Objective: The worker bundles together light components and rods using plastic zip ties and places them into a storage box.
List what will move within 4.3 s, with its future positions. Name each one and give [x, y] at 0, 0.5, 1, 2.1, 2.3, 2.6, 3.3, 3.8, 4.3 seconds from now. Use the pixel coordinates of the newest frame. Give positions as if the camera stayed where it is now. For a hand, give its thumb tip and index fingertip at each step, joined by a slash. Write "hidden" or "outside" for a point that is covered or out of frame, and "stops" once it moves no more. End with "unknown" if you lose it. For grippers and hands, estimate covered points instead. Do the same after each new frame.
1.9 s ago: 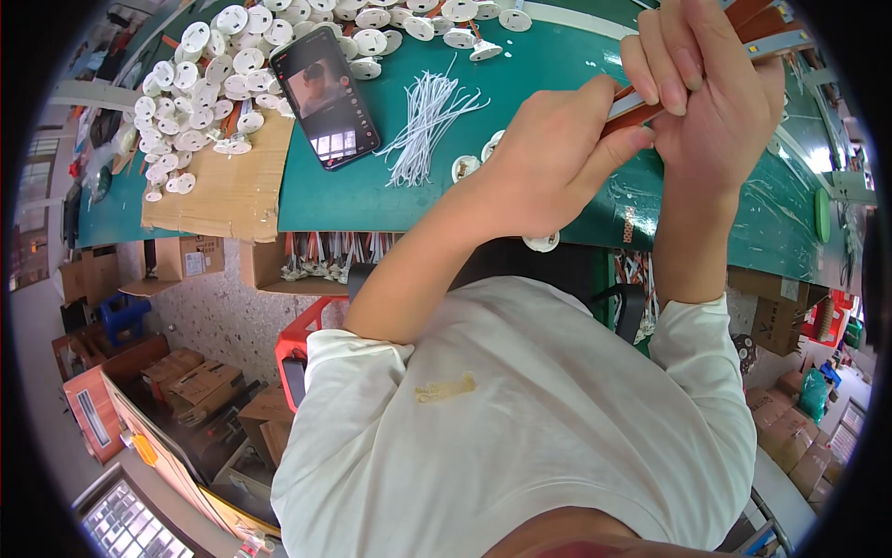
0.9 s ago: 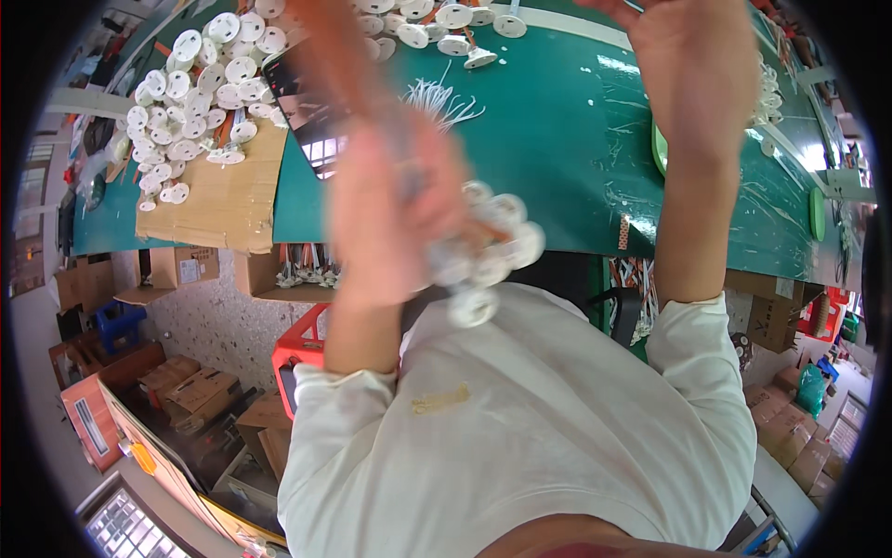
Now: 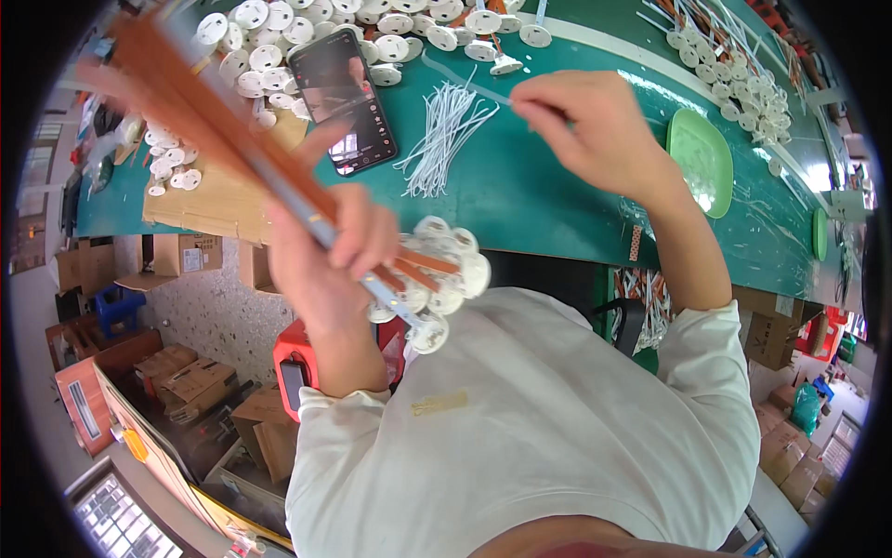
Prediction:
bundle of orange LED strips with white bases: [286, 181] [561, 137] [588, 100] [577, 121] [592, 140] [595, 178] [601, 177] [614, 201] [612, 197]
white zip tie: [471, 86] [553, 145] hidden hidden hidden [597, 220] [601, 220] [622, 232] [617, 230]
left hand: [256, 196]/[338, 140] [544, 122]/[595, 134] [601, 131]/[589, 123] [557, 111]/[587, 167] [579, 140]/[579, 181] [585, 175]/[577, 221] [588, 173]/[576, 218] [613, 213]/[594, 233] [608, 204]/[594, 236]
right hand: [528, 112]/[522, 106] [596, 156]/[610, 141] [563, 165]/[558, 135] [590, 164]/[596, 146] [598, 186]/[601, 164] [595, 203]/[590, 202] [601, 220]/[602, 200] [627, 225]/[618, 247] [630, 230]/[637, 222]

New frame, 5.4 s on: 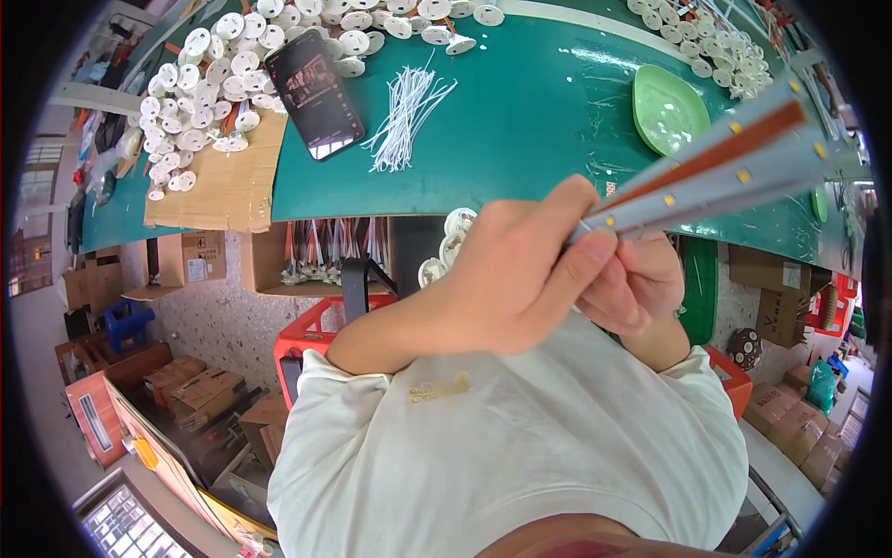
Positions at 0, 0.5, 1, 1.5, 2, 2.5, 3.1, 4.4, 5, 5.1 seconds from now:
bundle of orange LED strips with white bases: [596, 220] [556, 241] [516, 252] [443, 216] [203, 419] [207, 330] [294, 241] [267, 264] [281, 260] [294, 238]
white zip tie: hidden hidden [519, 305] [383, 330] hidden hidden hidden hidden hidden hidden
left hand: [604, 231]/[582, 231] [553, 288]/[552, 286] [504, 286]/[528, 277] [312, 357]/[356, 348] [188, 428]/[197, 414] [222, 285]/[235, 285] [338, 228]/[337, 237] [279, 276]/[272, 280] [352, 254]/[329, 247] [356, 253]/[333, 246]
right hand: [609, 239]/[579, 246] [558, 308]/[565, 300] [525, 313]/[534, 307] [393, 331]/[395, 324] [296, 207]/[282, 202] [270, 231]/[229, 203] [273, 232]/[234, 195] [287, 226]/[250, 202] [336, 212]/[287, 203] [338, 210]/[290, 201]

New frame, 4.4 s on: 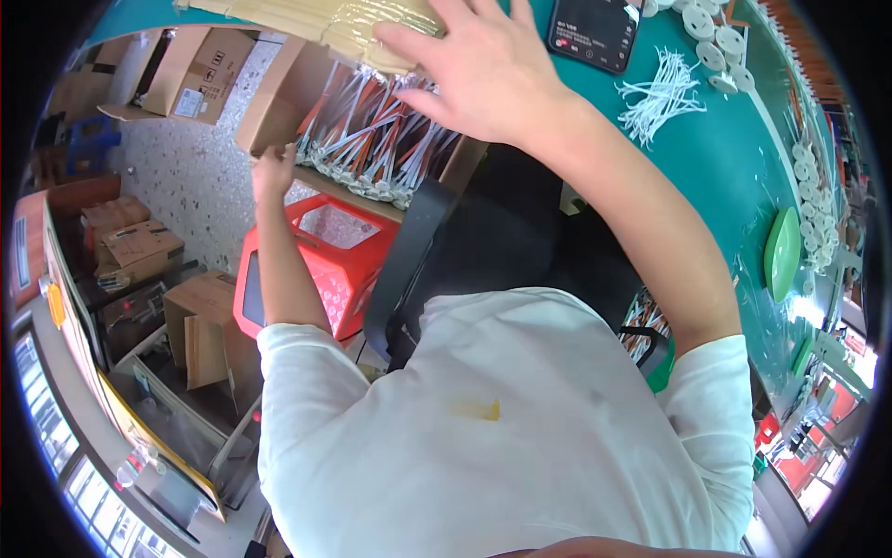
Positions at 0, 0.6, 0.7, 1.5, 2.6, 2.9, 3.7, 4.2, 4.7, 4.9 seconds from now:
bundle of orange LED strips with white bases: [355, 123] [313, 129] [342, 112] [337, 116] [268, 312] [292, 312] [296, 311] [276, 289] [297, 249] [306, 256]
white zip tie: hidden hidden hidden hidden [299, 227] [314, 244] [315, 258] [296, 273] [314, 241] [321, 250]
left hand: [296, 146]/[281, 147] [380, 161]/[356, 141] [385, 162]/[361, 142] [364, 160]/[352, 147] [344, 302]/[341, 275] [356, 322]/[356, 271] [356, 331]/[348, 295] [352, 343]/[343, 296] [361, 317]/[371, 272] [373, 318]/[377, 265]
right hand: [426, 88]/[394, 22] [507, 119]/[452, 61] [511, 118]/[457, 61] [496, 115]/[440, 55] [324, 238]/[329, 224] [334, 253]/[350, 249] [343, 271]/[331, 248] [305, 258]/[323, 262] [332, 247]/[324, 225] [341, 247]/[332, 233]

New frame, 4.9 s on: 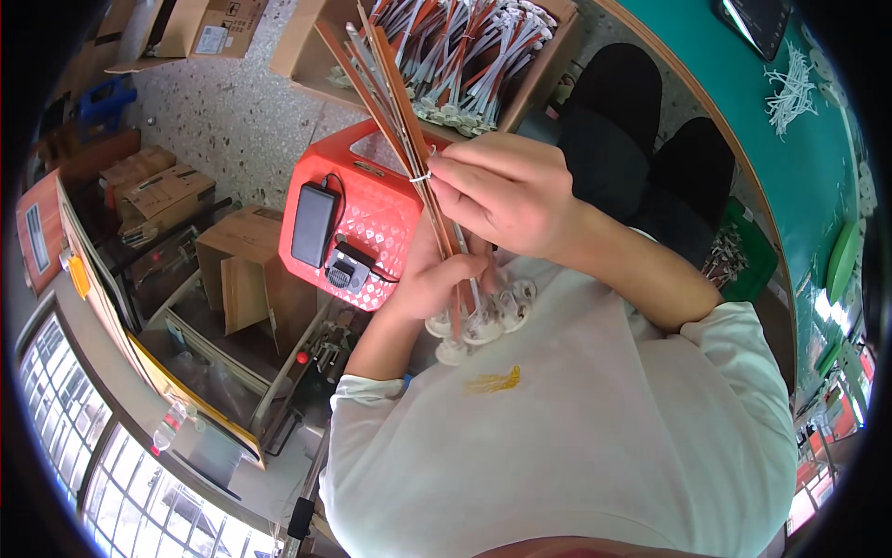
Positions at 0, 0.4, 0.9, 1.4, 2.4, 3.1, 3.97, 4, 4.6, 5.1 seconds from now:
bundle of orange LED strips with white bases: [425, 188] [432, 185] [331, 47] [405, 42] [416, 59] [416, 59] hidden hidden hidden hidden
left hand: [474, 261]/[478, 197] [477, 256]/[474, 194] [356, 46]/[336, 48] [427, 75]/[416, 67] [441, 88]/[421, 71] [438, 82]/[427, 78] unknown
right hand: [446, 176]/[440, 158] [459, 181]/[455, 167] [660, 79]/[660, 15] [627, 103]/outside [644, 76]/[621, 6] [688, 146]/[700, 113] unknown

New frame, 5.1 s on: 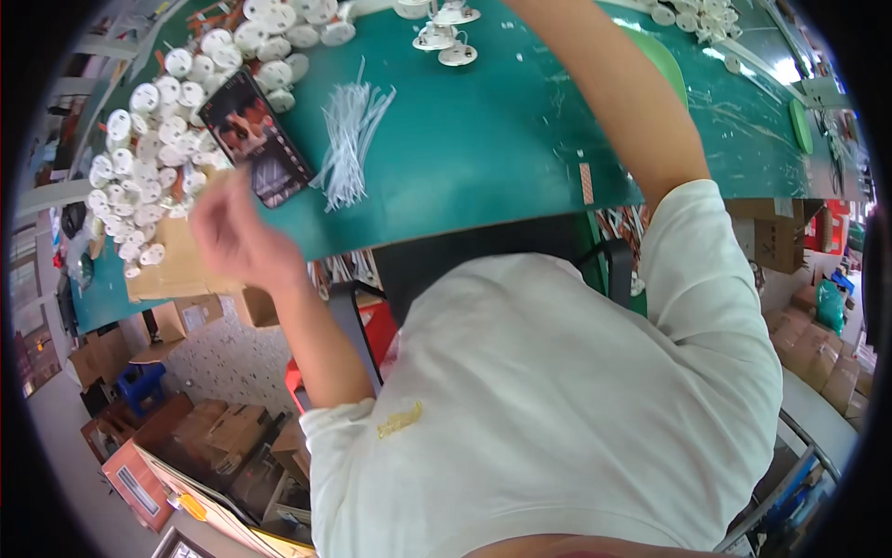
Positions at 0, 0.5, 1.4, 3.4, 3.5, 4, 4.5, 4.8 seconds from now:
bunch of orange LED strips with white bases: [449, 14] [477, 87] [274, 316] [323, 290] [318, 303] [327, 292] [330, 306] [333, 301]
left hand: [239, 177]/[234, 176] [478, 89]/[473, 47] [282, 289]/[335, 313] [373, 253]/[396, 286] [369, 271]/[394, 301] [368, 255]/[393, 288] [375, 270]/[397, 300] [372, 262]/[392, 292]
right hand: outside [339, 43]/[345, 12] outside outside outside outside outside outside

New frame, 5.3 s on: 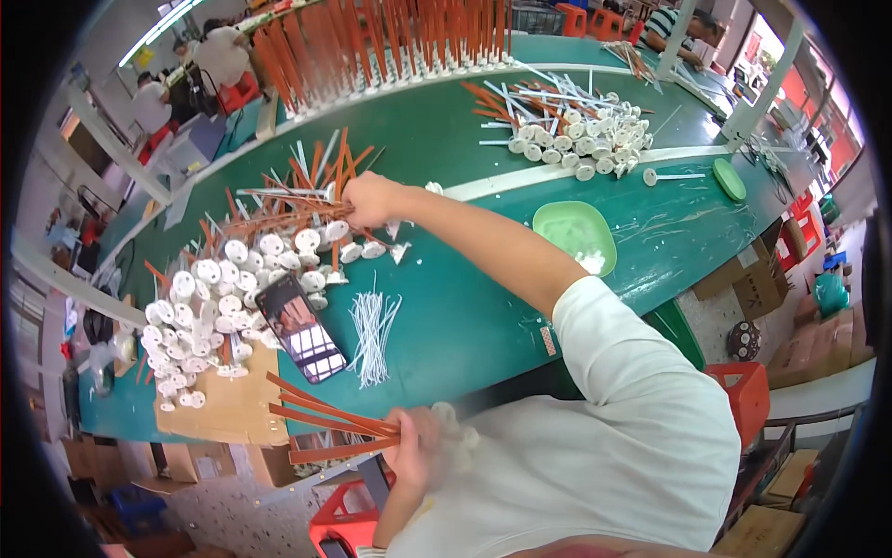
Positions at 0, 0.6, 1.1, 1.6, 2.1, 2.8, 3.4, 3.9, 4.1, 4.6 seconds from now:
bunch of orange LED strips with white bases: [374, 435] [350, 342] [425, 268] [464, 287] [469, 296] [451, 253] [498, 267] [533, 282] [547, 271] [544, 327]
small handful of orange LED strips with white bases: [362, 209] [429, 122] [462, 214] hidden hidden hidden hidden hidden hidden hidden
left hand: [401, 412]/[414, 433] [382, 323]/[390, 351] [463, 271]/[439, 229] [491, 224]/[481, 197] [485, 189]/[461, 144] [495, 127]/[473, 220] [517, 338]/[481, 255] [508, 325]/[501, 306] [524, 341]/[506, 321] [549, 368]/[541, 348]
right hand: [354, 221]/[355, 213] [422, 125]/[428, 118] [428, 212]/[431, 198] [403, 287]/[382, 209] [355, 302]/[304, 195] [435, 326]/[434, 208] [447, 281]/[444, 289] [510, 288]/[506, 301] [546, 248]/[530, 286] [575, 255]/[541, 300]

